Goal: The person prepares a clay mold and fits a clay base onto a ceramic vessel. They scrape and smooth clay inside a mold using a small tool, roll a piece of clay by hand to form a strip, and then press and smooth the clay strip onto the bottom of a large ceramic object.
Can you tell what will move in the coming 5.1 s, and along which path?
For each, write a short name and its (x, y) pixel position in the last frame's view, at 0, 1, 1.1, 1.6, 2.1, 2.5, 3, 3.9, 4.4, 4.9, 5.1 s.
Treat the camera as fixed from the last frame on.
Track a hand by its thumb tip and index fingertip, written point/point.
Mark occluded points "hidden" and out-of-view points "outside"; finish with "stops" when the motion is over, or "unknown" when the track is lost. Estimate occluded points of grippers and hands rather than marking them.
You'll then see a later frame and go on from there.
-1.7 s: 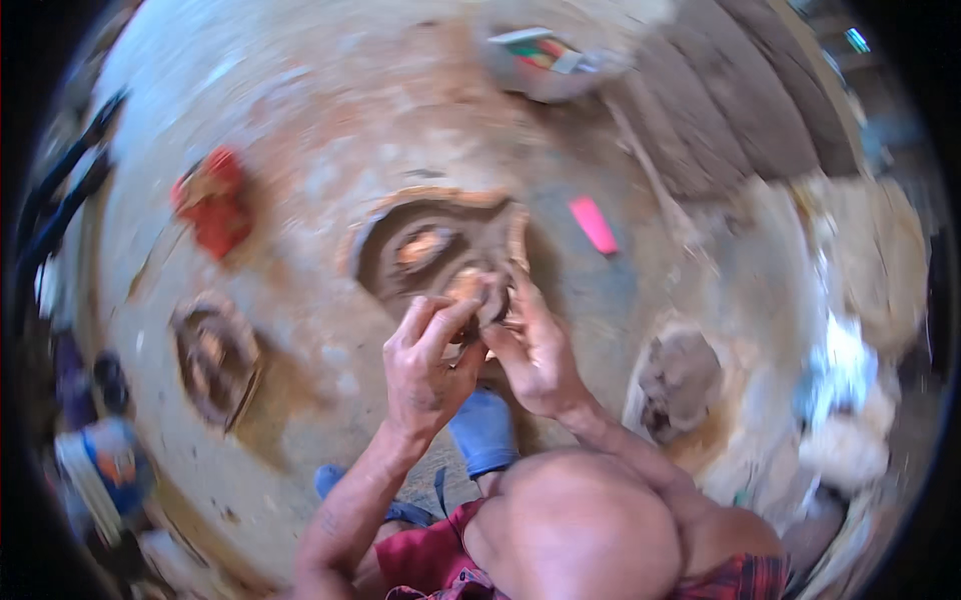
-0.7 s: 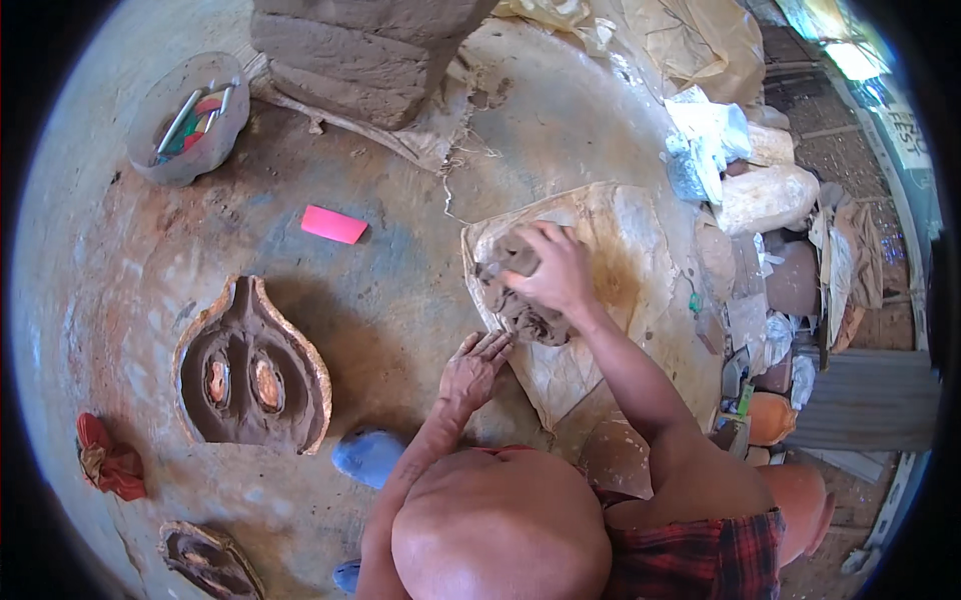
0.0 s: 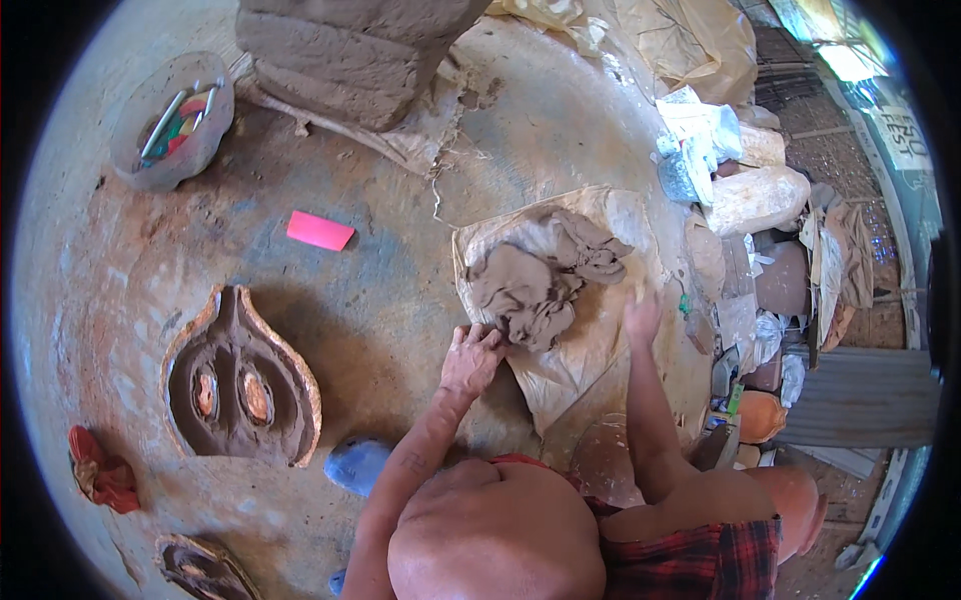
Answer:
clay-lined plaster mold half: (239, 382) (239, 382) (239, 382) (239, 382) (239, 382) (239, 382) (259, 369) (272, 449) (245, 493) (235, 510) (247, 504)
clay-lined plaster mold half: (206, 570) (206, 570) (206, 570) (206, 570) (206, 570) (206, 570) (206, 570) (206, 570) (206, 570) (216, 545) (215, 537)
beige sack sheet: (559, 304) (561, 322) (555, 317) (518, 225) (526, 224) (534, 235) (346, 382) stops
heap of clay scraps: (538, 285) (536, 325) (533, 319) (503, 240) (512, 234) (524, 229) (499, 217) stops
left hand: (493, 360)/(499, 352) (472, 327)/(466, 307) (457, 310)/(452, 293) (428, 268)/(422, 263) (416, 255)/(411, 253) (407, 340)/(396, 321) (308, 585)/(291, 569) (264, 495)/(292, 471) (251, 537)/(264, 509) outside/(234, 594) outside/(231, 580)
right hand: (622, 288)/(644, 288) (576, 204)/(586, 206) (576, 198)/(583, 199) (532, 92)/(550, 90) (585, 299)/(599, 284) (537, 317)/(558, 316) (205, 282)/(228, 275) (237, 496)/(229, 392) (180, 524)/(163, 457) (178, 517)/(160, 455) (129, 505)/(125, 467)

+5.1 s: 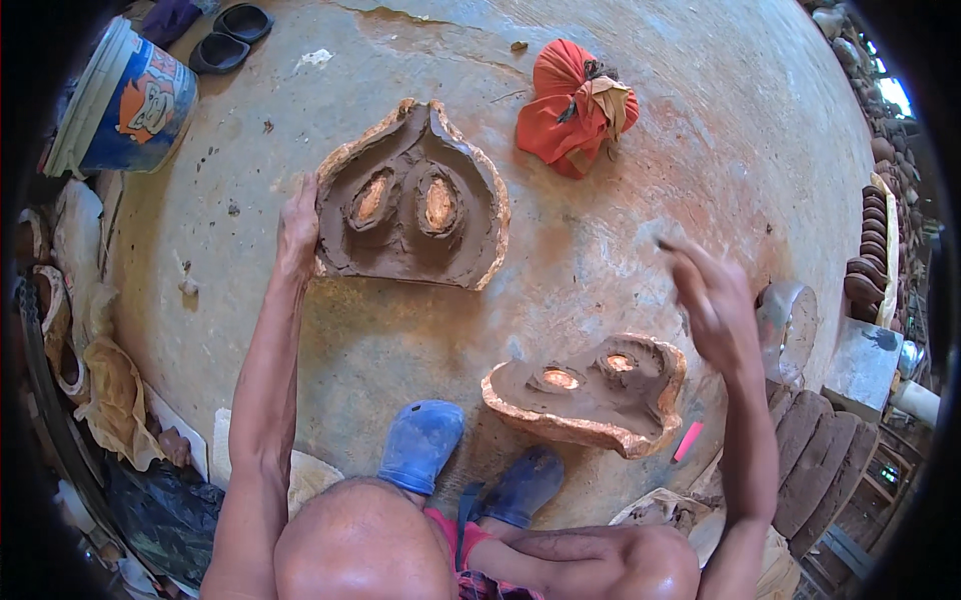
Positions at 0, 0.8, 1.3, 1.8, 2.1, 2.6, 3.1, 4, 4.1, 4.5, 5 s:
clay-lined plaster mold half: (589, 394) (589, 394) (589, 394) (589, 394) (589, 431) (588, 405) (568, 432) (591, 384) (586, 364) stops
clay-lined plaster mold half: (411, 202) (559, 229) (578, 334) (579, 356) (585, 355) (577, 350) (576, 374) hidden hidden hidden hidden
left hand: (310, 176)/(335, 187) (435, 282)/(440, 235) (502, 377)/(506, 292) (514, 417)/(510, 318) (512, 447)/(493, 324) (533, 427)/(521, 352) (514, 441)/(524, 356) (578, 375)/(571, 305) (591, 331)/(561, 286) (588, 314)/(548, 286) (582, 327)/(555, 293)
right hand: (659, 263)/(658, 248) (664, 213)/(647, 207) (669, 338)/(654, 288) (666, 358)/(651, 308) (696, 354)/(649, 306) (709, 341)/(644, 306) (689, 410)/(643, 356) (699, 406)/(648, 383) (690, 360)/(643, 378) (669, 337)/(641, 365) (661, 340)/(637, 348)

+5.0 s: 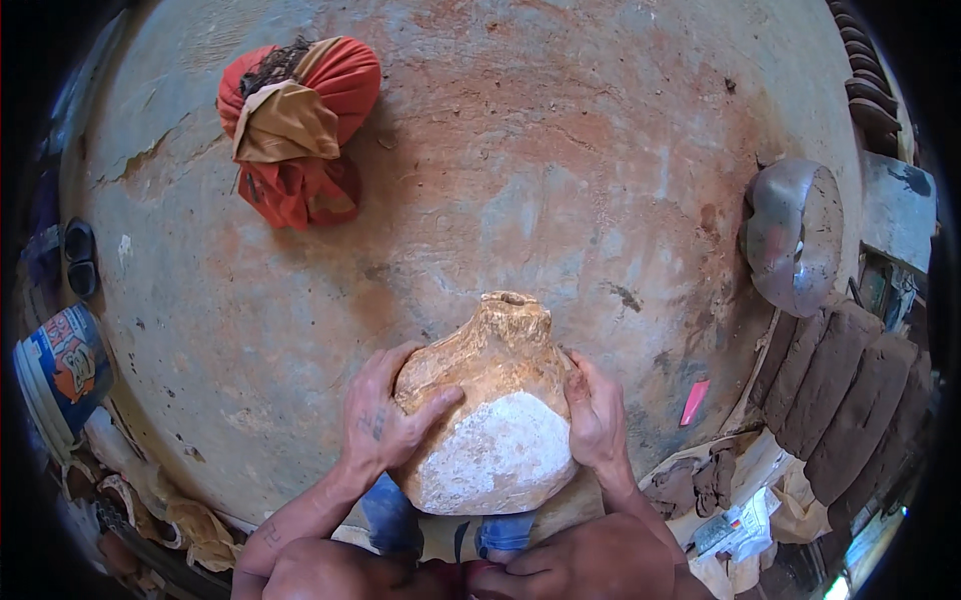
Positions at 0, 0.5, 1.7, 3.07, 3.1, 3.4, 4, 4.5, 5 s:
clay-lined plaster mold half: (486, 417) (483, 423) (472, 408) (482, 343) (471, 342) (476, 359) (483, 384) (495, 271) (526, 304)
clay-lined plaster mold half: hidden hidden hidden hidden hidden hidden hidden (507, 332) (540, 350)
left hand: (451, 395)/(418, 352) (454, 415)/(419, 365) (423, 335)/(416, 333) (397, 285)/(403, 263) (384, 290)/(388, 265) (414, 298)/(404, 274) (374, 341)/(381, 316) (397, 286)/(339, 223) (452, 380)/(443, 324)
right hand: (571, 370)/(564, 355) (562, 381)/(563, 371) (520, 493)/(519, 474) (456, 481)/(448, 456) (448, 502)/(441, 468) (550, 409)/(527, 416) (577, 423)/(595, 368) (614, 360)/(613, 338) (446, 396)/(438, 346)

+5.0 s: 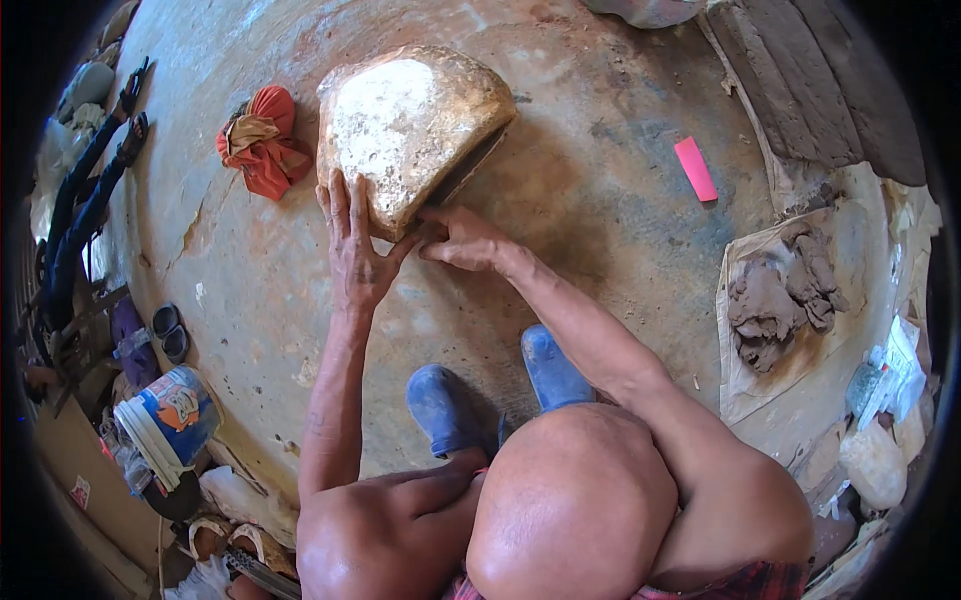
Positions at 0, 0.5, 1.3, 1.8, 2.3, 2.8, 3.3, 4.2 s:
clay-lined plaster mold half: (408, 135) (406, 135) (408, 127) (427, 124) (402, 122) (373, 139) (397, 128) (392, 130)
left hand: (419, 235)/(359, 174) (411, 237)/(356, 177) (417, 237)/(368, 180) (418, 233)/(366, 174) (379, 221)/(342, 187) (502, 219)/(494, 197) (510, 224)/(524, 229) (502, 223)/(518, 215)
right hand: (424, 253)/(408, 222) (405, 261)/(395, 231) (407, 268)/(409, 257) (426, 249)/(421, 224) (478, 88)/(501, 57) (434, 117)/(448, 70) (444, 119)/(457, 70) (444, 121)/(456, 75)

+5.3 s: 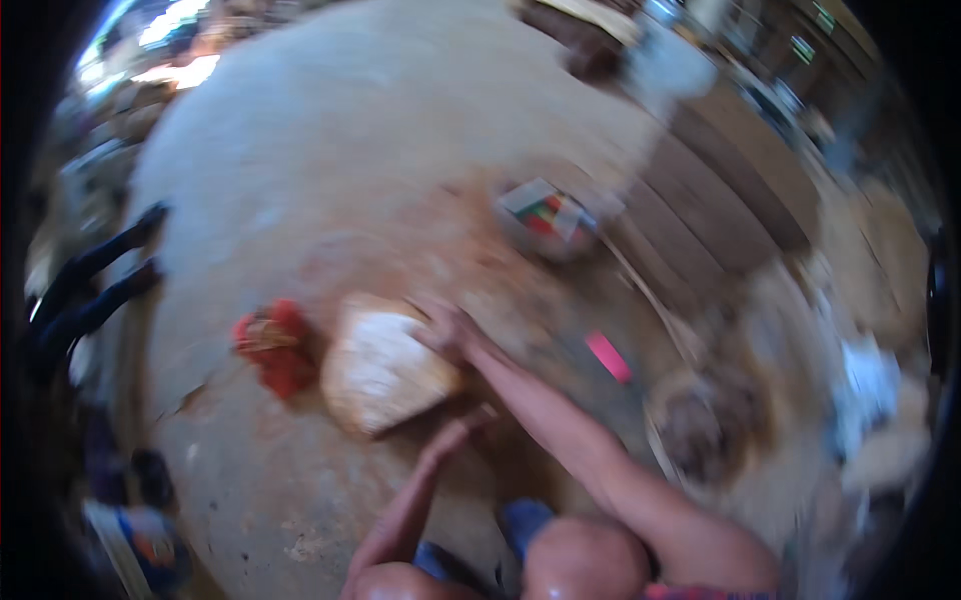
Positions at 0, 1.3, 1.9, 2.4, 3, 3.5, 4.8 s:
clay-lined plaster mold half: (384, 361) (390, 380) stops
heap of clay scraps: (703, 427) (714, 425) (760, 438) (729, 417) (725, 410) stops
hand-sized piece of clay: hidden hidden hidden hidden hidden (775, 403) (564, 478)
left hand: (465, 417)/(480, 417) (393, 493)/(384, 469) (350, 478)/(345, 444) (371, 505)/(373, 470) (330, 517)/(330, 474) (421, 487)/(435, 440) (560, 432)/(584, 454)
right hand: (395, 336)/(396, 301) (679, 464)/(700, 421) (786, 409)/(818, 391) (711, 403)/(752, 369) (731, 392)/(742, 383) (767, 389)/(779, 386) (568, 440)/(580, 454)

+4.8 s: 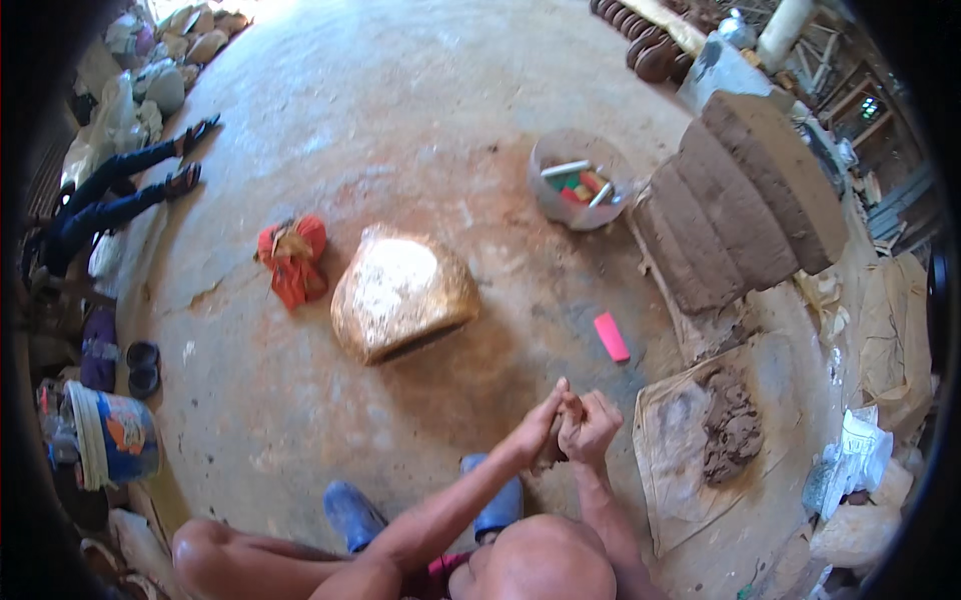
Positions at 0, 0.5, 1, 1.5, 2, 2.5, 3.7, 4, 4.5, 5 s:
clay-lined plaster mold half: (399, 291) (399, 291) (399, 291) (399, 291) (414, 294) (411, 292) (421, 291) stops
hand-sized piece of clay: (559, 435) (545, 402) (608, 368) hidden hidden hidden (543, 327) (543, 327) (549, 343) (565, 350)
left hand: (566, 384)/(585, 417) (525, 351)/(556, 375) (513, 332)/(491, 297) (361, 279)/(338, 264) (363, 291)/(346, 279) (363, 289)/(344, 276) (364, 285)/(349, 274) stops
right hand: (571, 390)/(581, 411) (742, 416)/(752, 419) (594, 349)/(601, 349) (524, 310)/(567, 279) (501, 357)/(544, 319) (499, 388)/(538, 347) (585, 335)/(619, 324) (515, 329)/(546, 275) (506, 323)/(534, 263) (531, 309)/(553, 256)

